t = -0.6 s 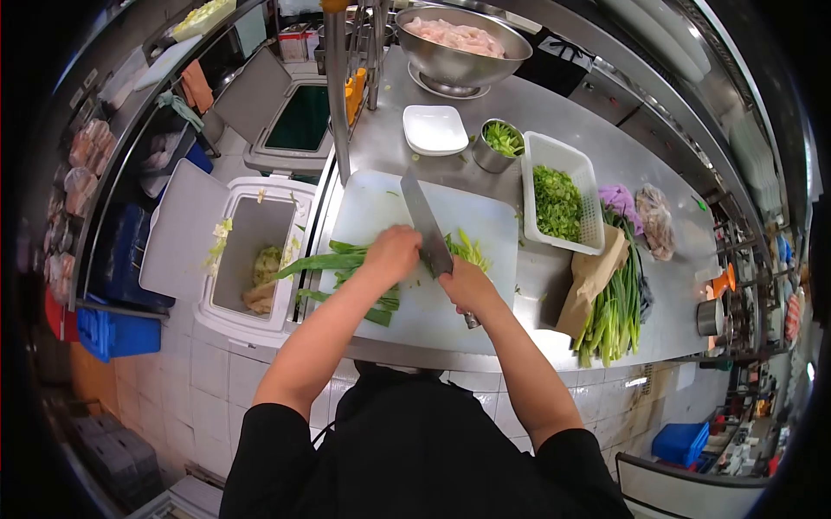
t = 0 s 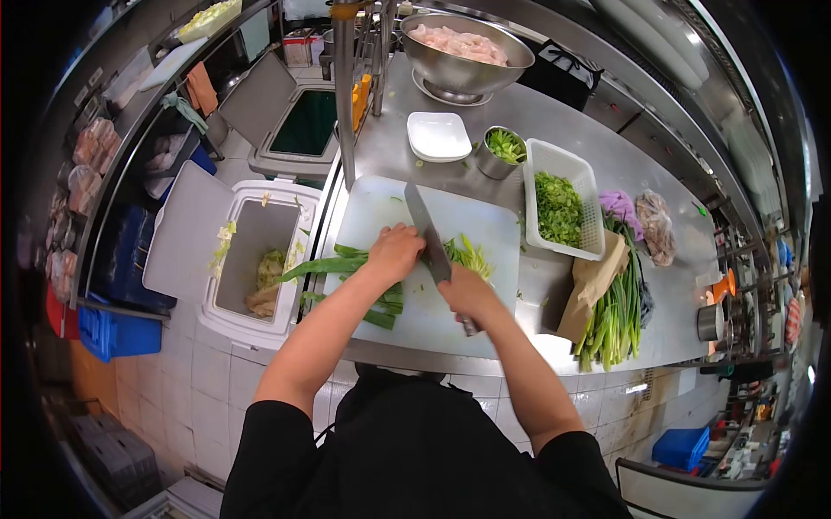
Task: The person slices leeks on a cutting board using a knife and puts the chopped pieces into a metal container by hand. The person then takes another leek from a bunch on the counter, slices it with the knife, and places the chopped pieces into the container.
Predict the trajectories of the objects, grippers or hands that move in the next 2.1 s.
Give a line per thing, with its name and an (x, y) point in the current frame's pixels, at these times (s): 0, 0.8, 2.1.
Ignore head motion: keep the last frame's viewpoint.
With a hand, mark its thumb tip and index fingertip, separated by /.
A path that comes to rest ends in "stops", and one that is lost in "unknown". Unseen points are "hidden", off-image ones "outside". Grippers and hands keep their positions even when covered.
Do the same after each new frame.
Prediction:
large steel kitchen knife: (432, 243) (490, 299) (543, 181)
handful of sliced leek pieces: (469, 257) (473, 282) hidden
left hand: (414, 252)/(416, 250) (478, 247)/(464, 234) (531, 135)/(526, 131)
right hand: (443, 280)/(449, 276) (497, 333)/(505, 326) (538, 195)/(539, 199)

